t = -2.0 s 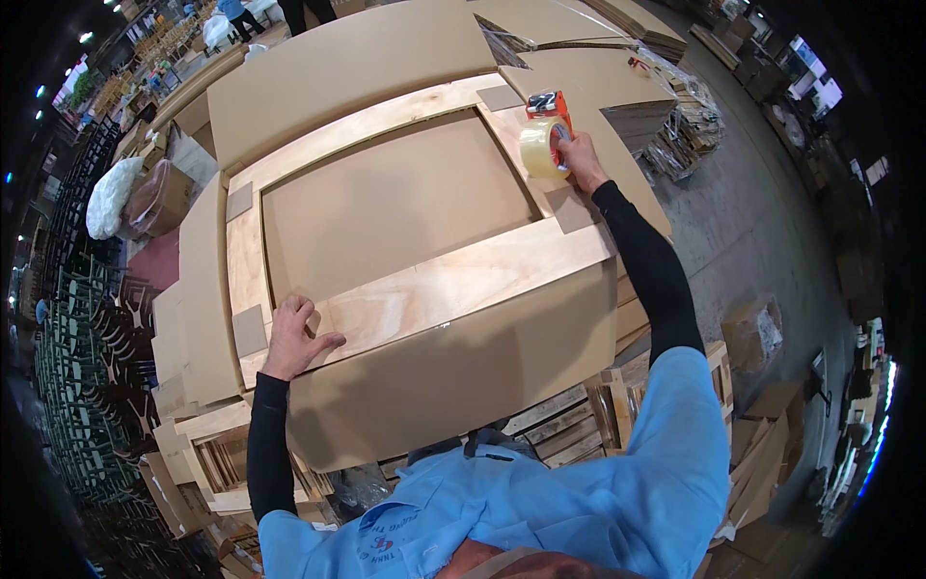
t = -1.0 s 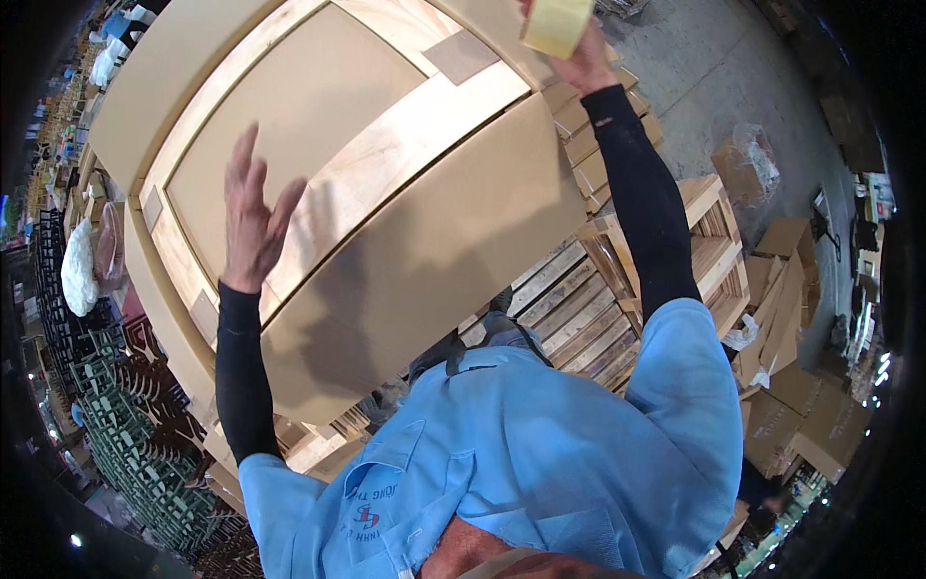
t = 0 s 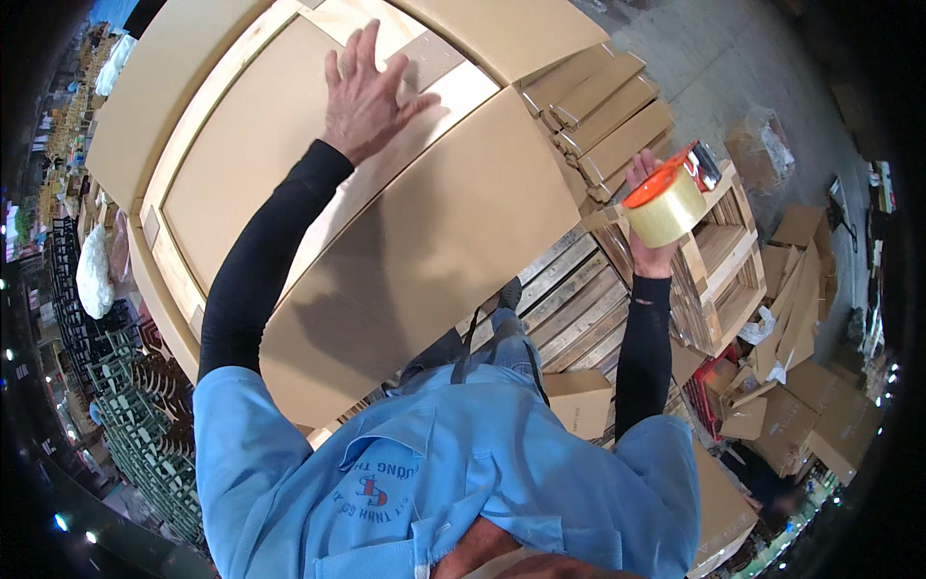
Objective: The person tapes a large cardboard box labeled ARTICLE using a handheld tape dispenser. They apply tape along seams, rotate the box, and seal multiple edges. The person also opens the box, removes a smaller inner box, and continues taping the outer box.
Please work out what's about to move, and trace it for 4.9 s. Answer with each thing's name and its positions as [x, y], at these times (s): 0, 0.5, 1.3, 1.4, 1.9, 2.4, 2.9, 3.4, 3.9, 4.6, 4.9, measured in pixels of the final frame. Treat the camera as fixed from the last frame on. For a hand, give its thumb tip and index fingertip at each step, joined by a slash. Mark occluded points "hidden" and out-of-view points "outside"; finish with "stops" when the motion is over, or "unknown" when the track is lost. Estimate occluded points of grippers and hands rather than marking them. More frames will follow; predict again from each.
orange tape dispenser with clear tape roll: [670, 197] [645, 276] [603, 250] [609, 251] [663, 285] [684, 269] [699, 101] [719, 59] [483, 140] [449, 122] [454, 115]
large cardboard box: [311, 166] [311, 166] [311, 166] [311, 166] [311, 166] [311, 166] [311, 166] [298, 267] [327, 220] [325, 219] [316, 219]
light wooden frame with corner pads: [289, 138] [300, 154] [301, 160] [300, 163] [298, 152] [310, 162] [275, 232] stops
left hand: [433, 91]/[398, 54] [480, 47]/[464, 31] [463, 153]/[400, 125] [462, 157]/[401, 128] [440, 140]/[409, 97] [489, 82]/[476, 66] [220, 263]/[181, 267] [231, 470]/[214, 450] [316, 361]/[304, 354] [281, 409]/[275, 397] [292, 399]/[278, 381]
right hand: [675, 189]/[654, 159] [655, 268]/[642, 241] [608, 252]/[600, 236] [611, 252]/[603, 236] [668, 282]/[660, 263] [688, 264]/[677, 242] [684, 95]/[665, 74] [722, 48]/outside [466, 148]/[446, 136] [447, 116]/[441, 118] [456, 120]/[453, 120]

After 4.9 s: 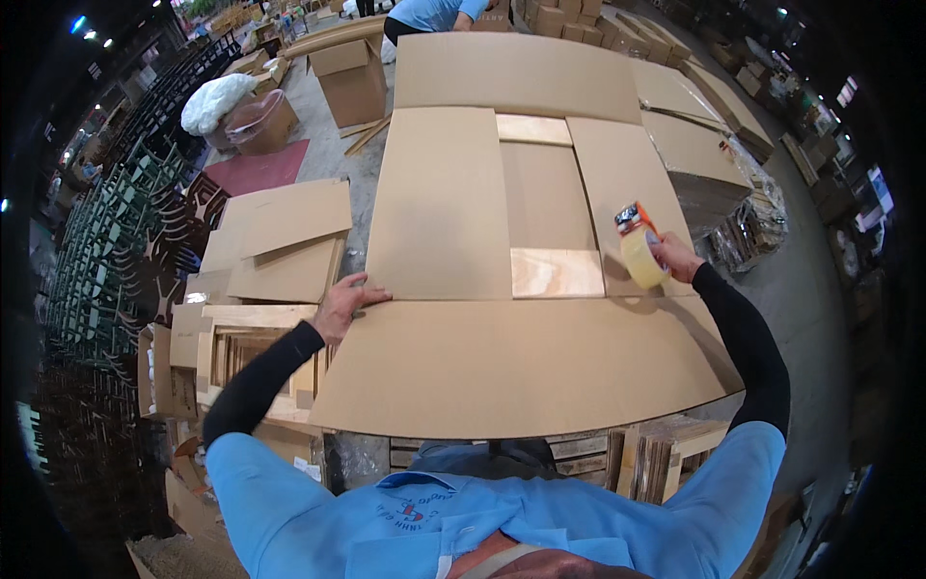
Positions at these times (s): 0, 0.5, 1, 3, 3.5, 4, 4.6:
orange tape dispenser with clear tape roll: [641, 248] [651, 225] [807, 159] [593, 170] [529, 162] [567, 162] [624, 148]
large cardboard box: [528, 232] [529, 209] [530, 198] [512, 247] [539, 235] [564, 244] [578, 238]
left hand: [380, 320]/[385, 296] [346, 302]/[363, 302] [437, 200]/[417, 200] [373, 185]/[378, 182] [410, 136]/[394, 112] [493, 147]/[483, 128] [565, 188]/[560, 172]
right hand: [642, 251]/[636, 251] [655, 231]/[650, 233] [819, 127]/[778, 94] [595, 161]/[581, 154] [533, 164]/[534, 158] [566, 163]/[567, 155] [630, 146]/[621, 144]

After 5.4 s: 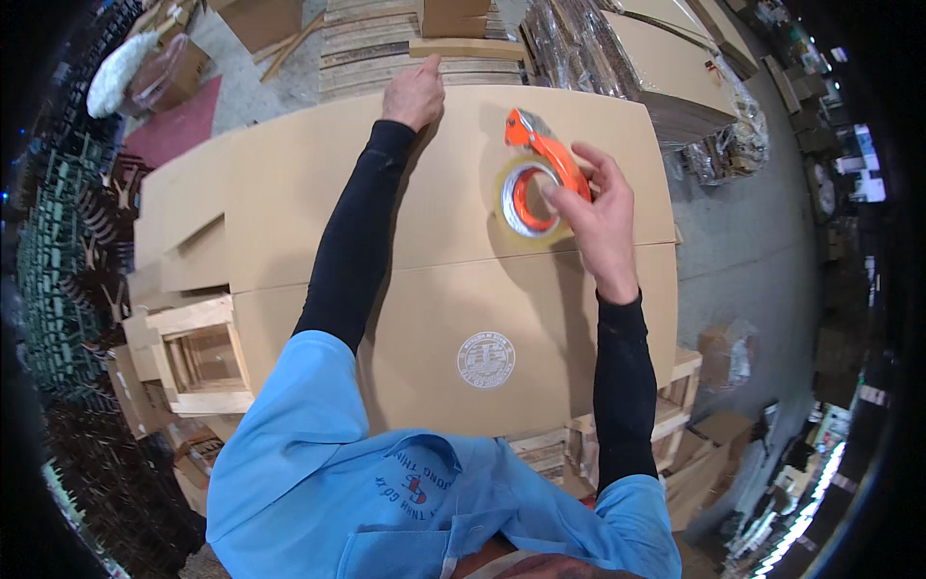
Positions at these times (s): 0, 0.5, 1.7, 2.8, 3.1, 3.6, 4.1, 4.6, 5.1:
orange tape dispenser with clear tape roll: [540, 182] [518, 105] [514, 475] [370, 319] [221, 290] [259, 259] [144, 312] [222, 263] [299, 273]
large cardboard box: [456, 261] [456, 270] [440, 294] stops
left hand: [435, 76]/[433, 67] [441, 38]/[441, 38] [527, 385]/[527, 336] [425, 262]/[383, 227] [459, 263]/[414, 226] [480, 279]/[435, 223] [346, 229]/[357, 208] [196, 306]/[148, 343] [237, 307]/[218, 311]
right hand: [550, 188]/[570, 151] [488, 79]/[504, 73] [507, 503]/[516, 483] [384, 335]/[343, 269] [192, 308]/[205, 291] [253, 288]/[260, 275] [103, 302]/[121, 306] [165, 204]/[192, 242] [267, 221]/[275, 237]

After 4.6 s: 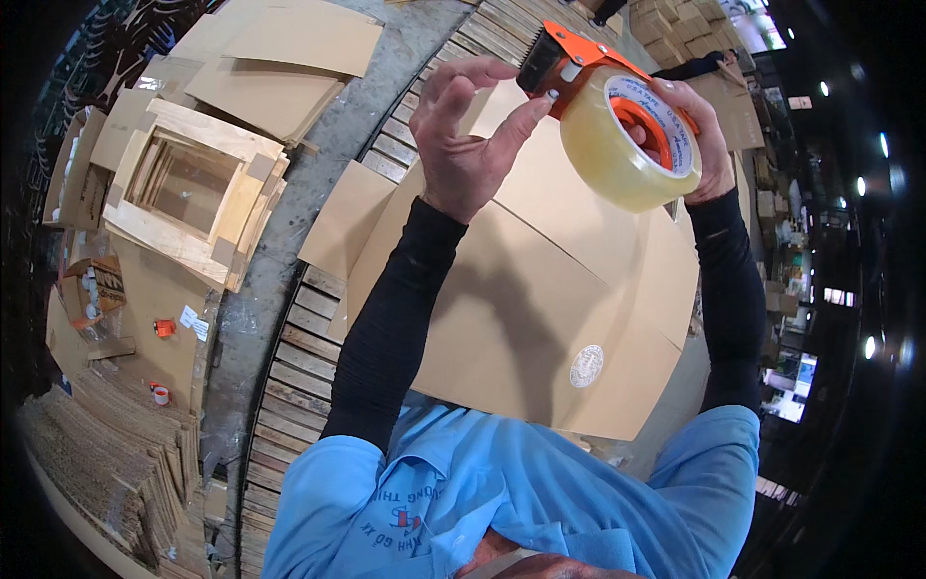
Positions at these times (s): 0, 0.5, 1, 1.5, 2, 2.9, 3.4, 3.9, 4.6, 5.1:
orange tape dispenser with clear tape roll: [615, 122] [607, 173] [608, 192] [612, 358] [611, 269] [629, 229] [607, 272] [619, 247] [532, 157] [420, 195]
left hand: [535, 104]/[508, 65] [559, 143]/[554, 129] [536, 126]/[532, 115] [452, 72]/[443, 73] [345, 85]/[346, 80] [302, 138]/[334, 124] outside [547, 175]/[541, 166] [580, 294]/[571, 247] [594, 317]/[593, 268]
right hand: [659, 76]/[615, 91] [648, 140]/[616, 143] [656, 161]/[623, 171] [625, 330]/[573, 327] [648, 242]/[597, 219] [676, 212]/[624, 178] [648, 259]/[607, 228] [659, 228]/[631, 208] [538, 114]/[507, 89] [393, 200]/[398, 200]

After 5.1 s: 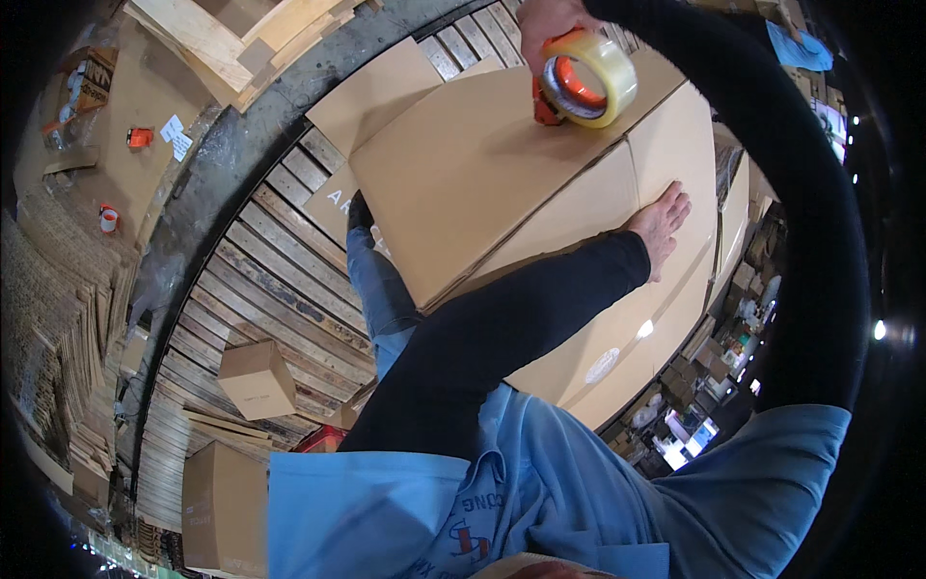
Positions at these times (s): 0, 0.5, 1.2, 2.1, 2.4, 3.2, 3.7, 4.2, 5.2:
orange tape dispenser with clear tape roll: [582, 81] [647, 80] [688, 263] [657, 360] [648, 376] [609, 357] [604, 336] [642, 364] [490, 68]
left hand: [657, 278]/[668, 233] [652, 259]/[660, 211] [600, 305]/[610, 281] [587, 328]/[599, 284] [591, 371]/[598, 334] [591, 397]/[606, 366] [584, 391]/[587, 365] [625, 372]/[641, 352] [639, 307]/[661, 259]
right hand: [553, 69]/[546, 72] [592, 62]/[586, 57] [694, 285]/[699, 248] [650, 374]/[661, 364] [642, 389]/[654, 382] [602, 370]/[616, 363] [597, 350]/[599, 345] [651, 366]/[654, 353] [475, 80]/[478, 79]

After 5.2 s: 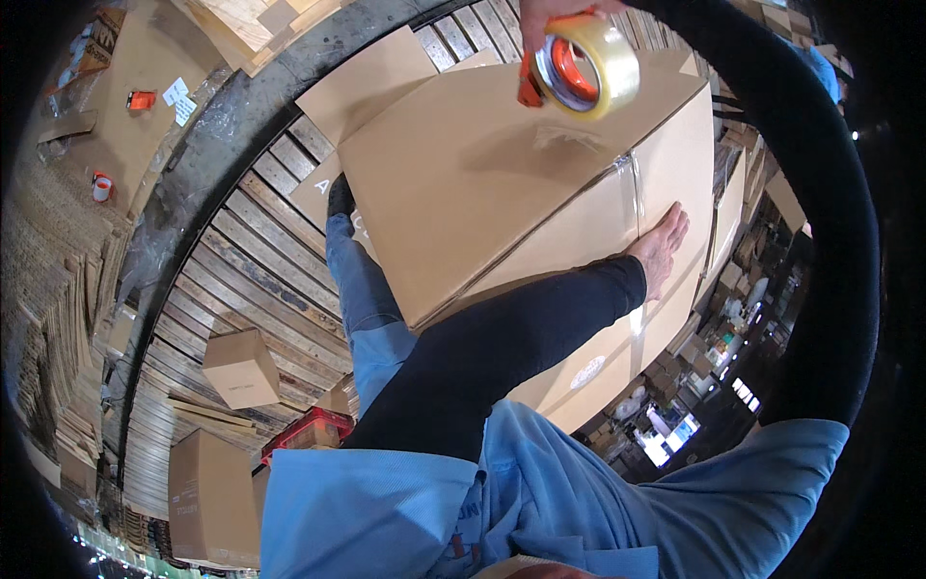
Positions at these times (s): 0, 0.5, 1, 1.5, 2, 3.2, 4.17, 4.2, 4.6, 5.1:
orange tape dispenser with clear tape roll: [579, 68] [597, 120] [629, 117] [706, 266] [655, 306] [618, 390] [582, 377] [579, 380] [554, 410] [626, 445]
right hand: [565, 75]/[563, 75] [550, 93]/[563, 100] [549, 102]/[578, 108] [708, 250]/[704, 221] [658, 333]/[668, 294] [610, 406]/[620, 394] [576, 393]/[575, 386] [573, 390]/[573, 384] [565, 412]/[566, 402] [625, 463]/[627, 446]

